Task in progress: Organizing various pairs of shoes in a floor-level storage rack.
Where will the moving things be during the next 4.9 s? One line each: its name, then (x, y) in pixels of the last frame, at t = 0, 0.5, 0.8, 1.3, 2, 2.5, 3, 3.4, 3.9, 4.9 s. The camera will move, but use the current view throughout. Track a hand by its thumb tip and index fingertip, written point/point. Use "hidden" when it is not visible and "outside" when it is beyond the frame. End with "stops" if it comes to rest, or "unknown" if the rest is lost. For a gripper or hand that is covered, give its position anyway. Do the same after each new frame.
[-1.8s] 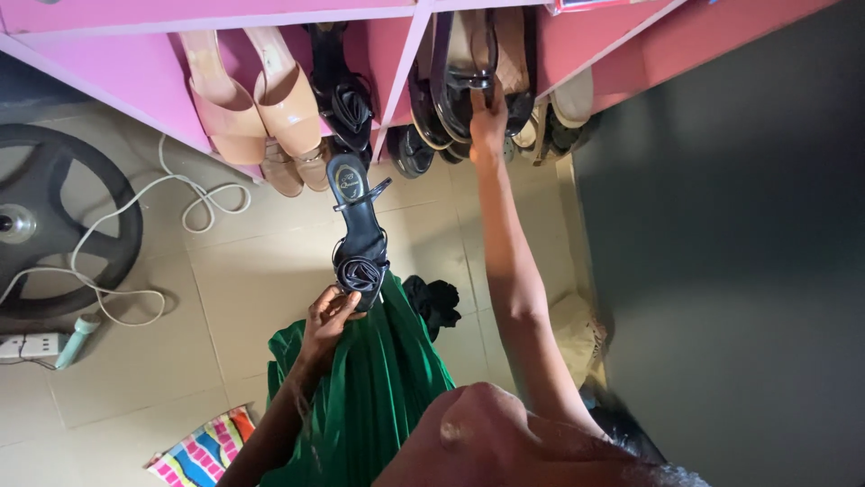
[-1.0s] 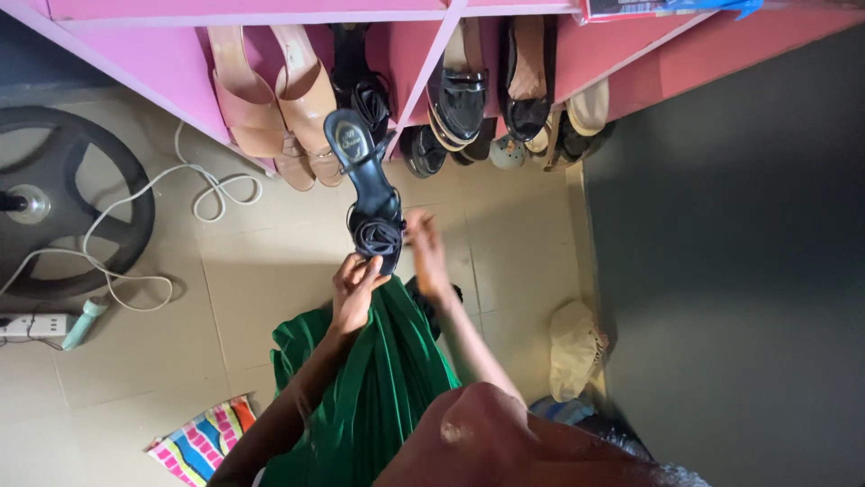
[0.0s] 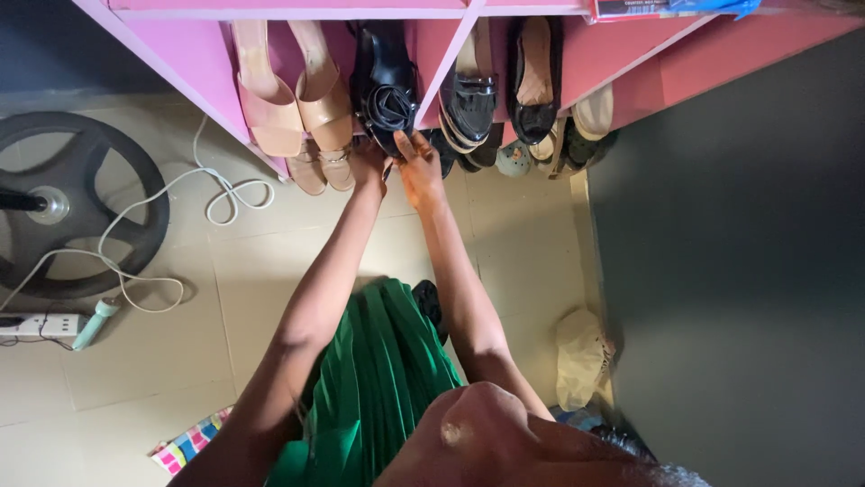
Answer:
black heeled sandal with rosette: (385, 87) (381, 78) (383, 82) (334, 92) (354, 92) (316, 89) (312, 87) (304, 80) (312, 81) (350, 70)
beige heeled mule: (322, 88) (322, 88) (322, 88) (322, 88) (277, 87) (249, 98) (247, 95) (244, 88) (254, 90) (300, 71)
left hand: (369, 138)/(377, 127) (371, 136)/(377, 126) (378, 134)/(378, 140) (315, 146)/(327, 136) (297, 139)/(295, 138) (271, 154)/(269, 150) (269, 145)/(269, 139) (269, 144)/(252, 141) (272, 151)/(248, 148) (441, 165)/(432, 149)
right hand: (397, 133)/(392, 126) (393, 121)/(392, 113) (392, 125)/(392, 119) (353, 145)/(347, 140) (364, 145)/(359, 136) (333, 137)/(329, 129) (326, 130)/(324, 130) (320, 128)/(325, 135) (322, 128)/(321, 138) (541, 106)/(561, 100)

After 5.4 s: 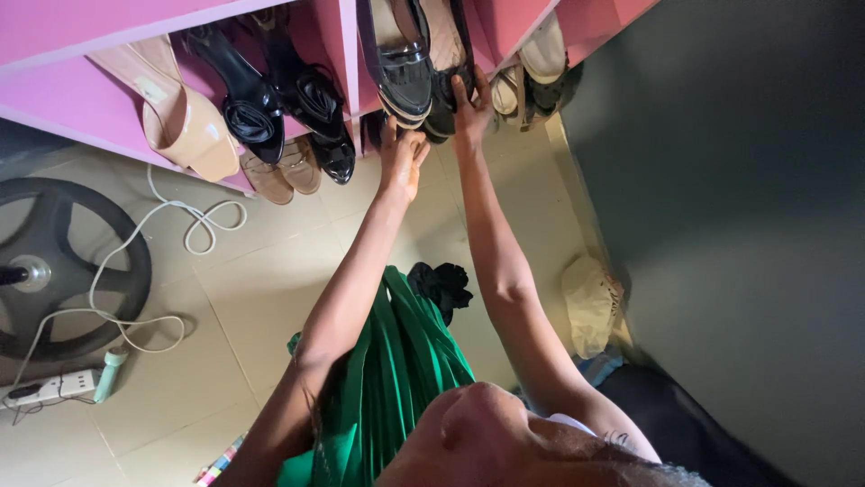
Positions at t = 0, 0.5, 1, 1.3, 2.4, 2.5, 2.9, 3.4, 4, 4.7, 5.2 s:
black patent loafer with tan sole: (400, 61) (396, 63) (401, 46) (406, 50) (428, 57) (423, 58) (424, 55) (457, 93) (381, 76) (367, 72) (365, 73)
black patent loafer with tan sole: (400, 114) (397, 117) (391, 92) (386, 91) (376, 75) (372, 75) (372, 74) (401, 69) (422, 71) (415, 68) (412, 50)
left hand: (418, 134)/(395, 109) (398, 132)/(385, 103) (404, 105)/(409, 101) (408, 114)/(406, 104) (390, 131)/(380, 116) (387, 130)/(374, 114) (384, 125)/(373, 110) (405, 133)/(411, 117) (376, 178)/(375, 166) (380, 109)/(361, 103) (383, 107)/(364, 106)
right hand: (459, 77)/(477, 63) (411, 91)/(424, 81) (429, 67)/(436, 54) (452, 69)/(452, 61) (448, 86)/(454, 78) (443, 83)/(452, 78) (440, 86)/(448, 79) (468, 146)/(464, 133) (394, 115)/(403, 107) (407, 135)/(417, 98) (408, 95)/(414, 57)

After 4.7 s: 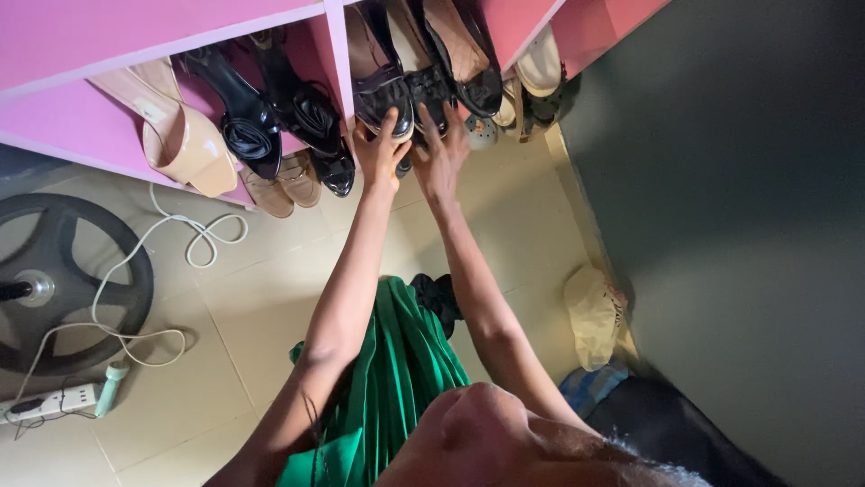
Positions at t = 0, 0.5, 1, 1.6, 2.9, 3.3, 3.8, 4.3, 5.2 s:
left hand: (390, 114)/(371, 108) (393, 112)/(374, 111) (384, 106)/(367, 115) (378, 118)/(380, 110) (274, 224)/(209, 222) (313, 239)/(298, 214) (227, 314)/(280, 248) (187, 342)/(245, 259) (228, 337)/(224, 283)
right hand: (416, 138)/(427, 102) (417, 100)/(424, 63) (434, 98)/(455, 69) (486, 97)/(501, 113) (360, 191)/(383, 181) (343, 268)/(307, 240) (442, 244)/(392, 205) (473, 271)/(411, 226) (459, 285)/(415, 233)

